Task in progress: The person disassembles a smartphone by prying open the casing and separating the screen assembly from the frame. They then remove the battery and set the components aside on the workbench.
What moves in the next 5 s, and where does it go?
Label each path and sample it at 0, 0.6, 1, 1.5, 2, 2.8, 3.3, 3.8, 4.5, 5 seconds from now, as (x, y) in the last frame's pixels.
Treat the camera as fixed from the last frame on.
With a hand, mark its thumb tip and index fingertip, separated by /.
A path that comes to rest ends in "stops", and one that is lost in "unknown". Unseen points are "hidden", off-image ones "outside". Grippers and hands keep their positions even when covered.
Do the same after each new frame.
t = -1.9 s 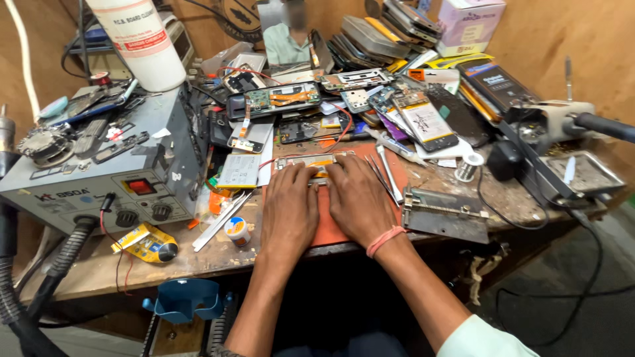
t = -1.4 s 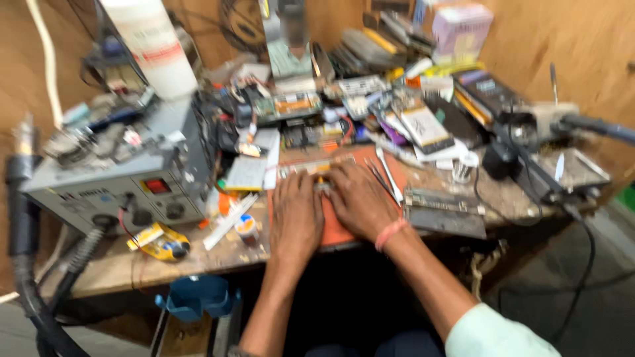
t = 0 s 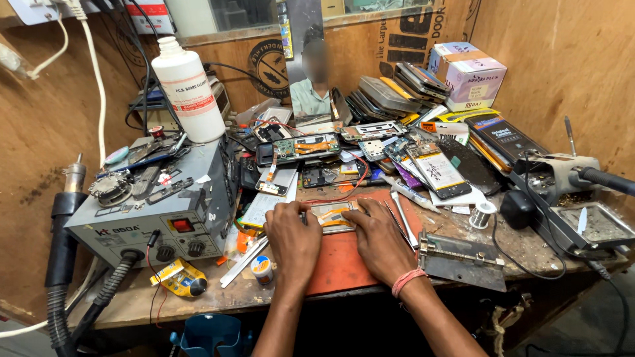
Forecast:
left hand: (309, 213)/(304, 209) (309, 203)/(304, 203) (306, 203)/(304, 203) (307, 203)/(304, 204) (297, 197)/(295, 198) (289, 214)/(292, 201) (316, 220)/(310, 209) (351, 239)/(330, 192) (351, 239)/(340, 203) (349, 219)/(332, 216)
right hand: (357, 224)/(346, 213) (356, 224)/(345, 212) (356, 226)/(346, 214) (340, 231)/(337, 193) (333, 238)/(328, 215) (341, 233)/(357, 201) (369, 232)/(361, 189) (369, 224)/(371, 190) (367, 214)/(370, 194) (358, 221)/(361, 202)

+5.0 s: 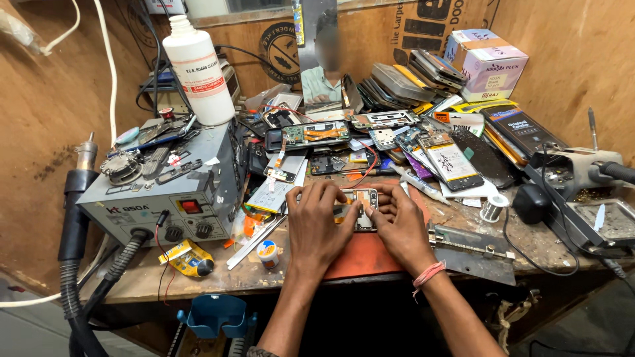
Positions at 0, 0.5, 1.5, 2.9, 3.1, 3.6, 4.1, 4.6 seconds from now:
white smartphone with open back: (342, 209) (344, 202) (364, 193) (372, 193) (372, 192) (331, 185) (325, 187) (320, 187)
left hand: (357, 206)/(340, 202) (310, 183)/(311, 184) (341, 218)/(349, 207) (329, 199)/(340, 186) (328, 198)/(337, 184) (317, 192)/(316, 176) (310, 194)/(306, 181) (307, 192)/(299, 180)
right hand: (366, 209)/(371, 189) (378, 200)/(383, 181) (380, 195)/(394, 172) (391, 202)/(404, 170) (390, 202)/(401, 168) (370, 211)/(367, 177) (365, 220)/(352, 212) (386, 206)/(377, 191)

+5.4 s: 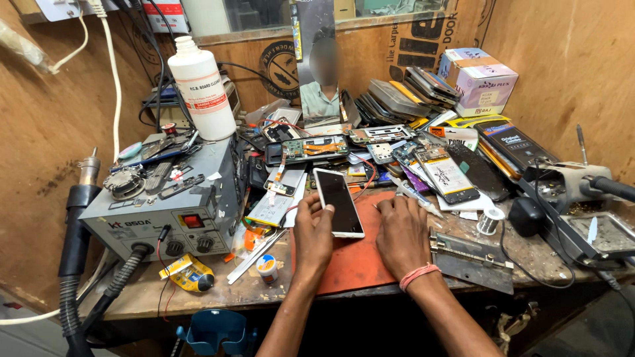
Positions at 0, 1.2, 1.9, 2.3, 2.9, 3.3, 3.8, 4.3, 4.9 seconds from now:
white smartphone with open back: (338, 203) (345, 214) (345, 219) (347, 213) (335, 198) stops
thin metal pry strip: (251, 257) (281, 230) (358, 197) (375, 190) (376, 194) (369, 188) (380, 169) (367, 166) (365, 167)
left hand: (331, 204)/(324, 192) (270, 227)/(269, 220) (344, 175)/(343, 169) (354, 208)/(314, 199) (330, 192)/(328, 179) (337, 190)/(334, 181) stops
right hand: (386, 220)/(381, 206) (368, 222)/(355, 211) (360, 216)/(368, 191) (383, 206)/(383, 193) (381, 206)/(379, 190) (375, 206)/(369, 185) (383, 185)/(385, 165) (371, 194)/(372, 174) (370, 194)/(372, 173)

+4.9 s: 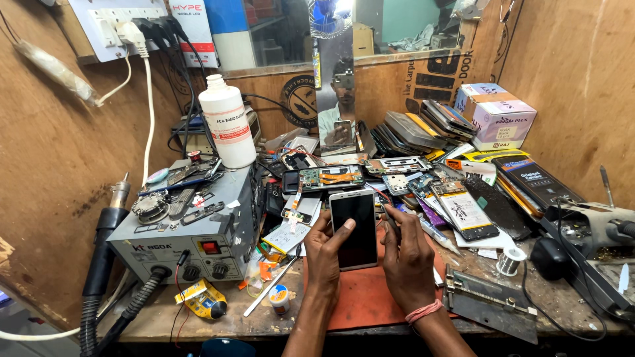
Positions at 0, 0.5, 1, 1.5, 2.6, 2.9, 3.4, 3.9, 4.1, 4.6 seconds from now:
white smartphone with open back: (354, 230) (356, 231) (357, 231) (357, 231) (354, 227) (343, 231) (333, 230) stops
thin metal pry strip: (382, 202) (384, 203) (385, 203) (385, 205) (388, 213) (384, 223) (382, 253) (378, 255) stops
left hand: (352, 222)/(349, 209) (354, 224)/(350, 207) (356, 224)/(356, 211) (356, 224)/(356, 209) (360, 228)/(356, 216) (341, 223)/(340, 217) (329, 222)/(331, 213) stops
right hand: (387, 228)/(389, 207) (388, 229)/(387, 208) (391, 225)/(390, 204) (389, 225)/(389, 205) (390, 223)/(392, 214) (386, 230)/(389, 224) (384, 259)/(385, 256) (380, 262)/(381, 258) stops

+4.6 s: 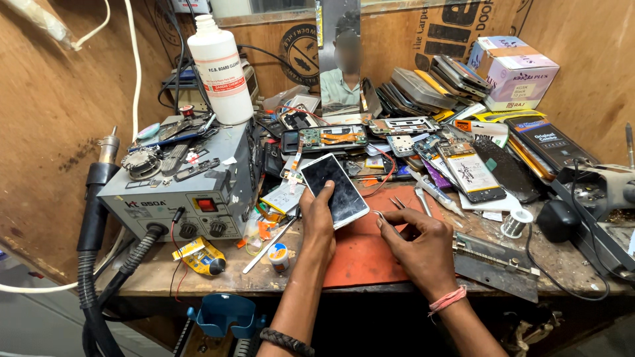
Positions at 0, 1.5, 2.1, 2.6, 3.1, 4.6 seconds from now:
white smartphone with open back: (334, 191) (339, 190) (344, 191) (345, 186) (346, 186) (352, 182)
thin metal pry strip: (380, 215) (381, 213) (386, 211) (374, 215) (375, 214) (369, 221)
left hand: (331, 183)/(333, 174) (336, 184)/(339, 177) (333, 182)/(341, 180) (336, 183)/(342, 179) (342, 183)/(345, 183) (351, 185)/(352, 176)

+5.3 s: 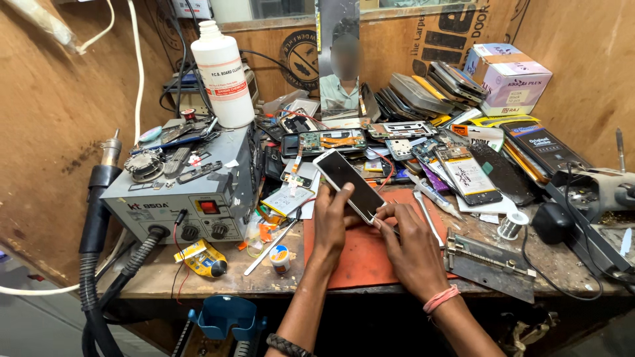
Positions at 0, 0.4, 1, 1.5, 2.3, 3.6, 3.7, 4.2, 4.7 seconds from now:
white smartphone with open back: (350, 185) (350, 185) (357, 182) (359, 183) (360, 183) (359, 186) (359, 186) (371, 186) (375, 182)
thin metal pry strip: (374, 217) (374, 215) (378, 215) (379, 214) (381, 211) (380, 216) (380, 216) (394, 209) (394, 209)
left hand: (347, 188)/(349, 181) (345, 185)/(344, 183) (361, 187)/(353, 181) (364, 191)/(357, 184) (373, 202)/(358, 184) (376, 212)/(358, 183) (377, 212)/(360, 183) (387, 221)/(367, 187) (391, 229)/(373, 188)
right hand: (378, 221)/(382, 215) (379, 224)/(380, 219) (380, 222)/(381, 221) (384, 221)/(389, 218) (387, 219)/(394, 216) (385, 222)/(388, 217) (384, 221)/(389, 217) (394, 212)/(397, 212) (394, 213)/(392, 211)

